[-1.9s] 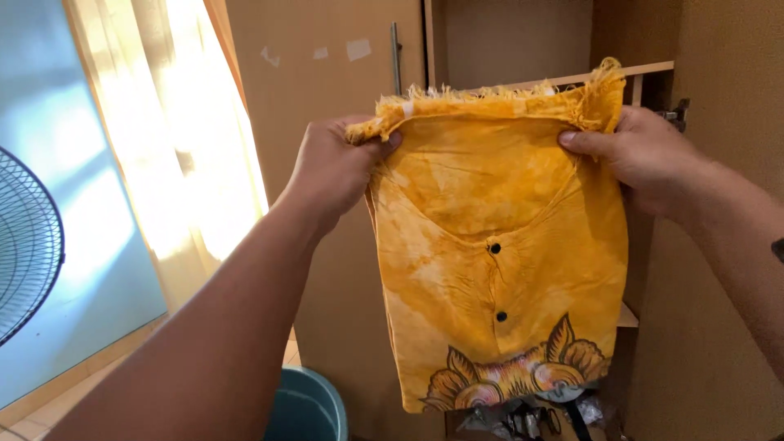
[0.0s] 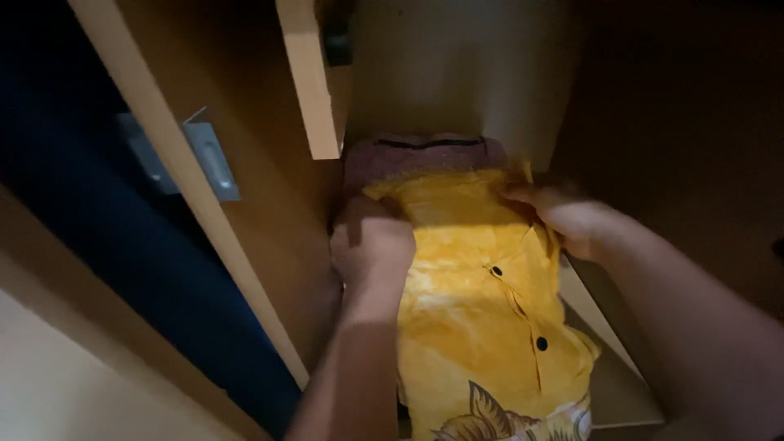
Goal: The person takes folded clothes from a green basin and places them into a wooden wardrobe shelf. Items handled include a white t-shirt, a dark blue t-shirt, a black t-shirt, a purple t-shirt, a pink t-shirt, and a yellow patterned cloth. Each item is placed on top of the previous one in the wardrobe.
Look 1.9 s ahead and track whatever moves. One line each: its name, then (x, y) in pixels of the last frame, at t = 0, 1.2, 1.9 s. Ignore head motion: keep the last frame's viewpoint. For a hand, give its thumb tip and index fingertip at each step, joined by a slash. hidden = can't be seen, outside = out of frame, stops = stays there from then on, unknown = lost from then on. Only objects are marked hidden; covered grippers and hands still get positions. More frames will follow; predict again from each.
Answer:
yellow patterned shirt: (484, 300) (495, 235) (451, 232)
left hand: (389, 212)/(379, 230) (392, 139)/(390, 120) (419, 255)/(394, 273)
right hand: (503, 194)/(519, 197) (552, 129)/(534, 142) (541, 249)/(535, 255)

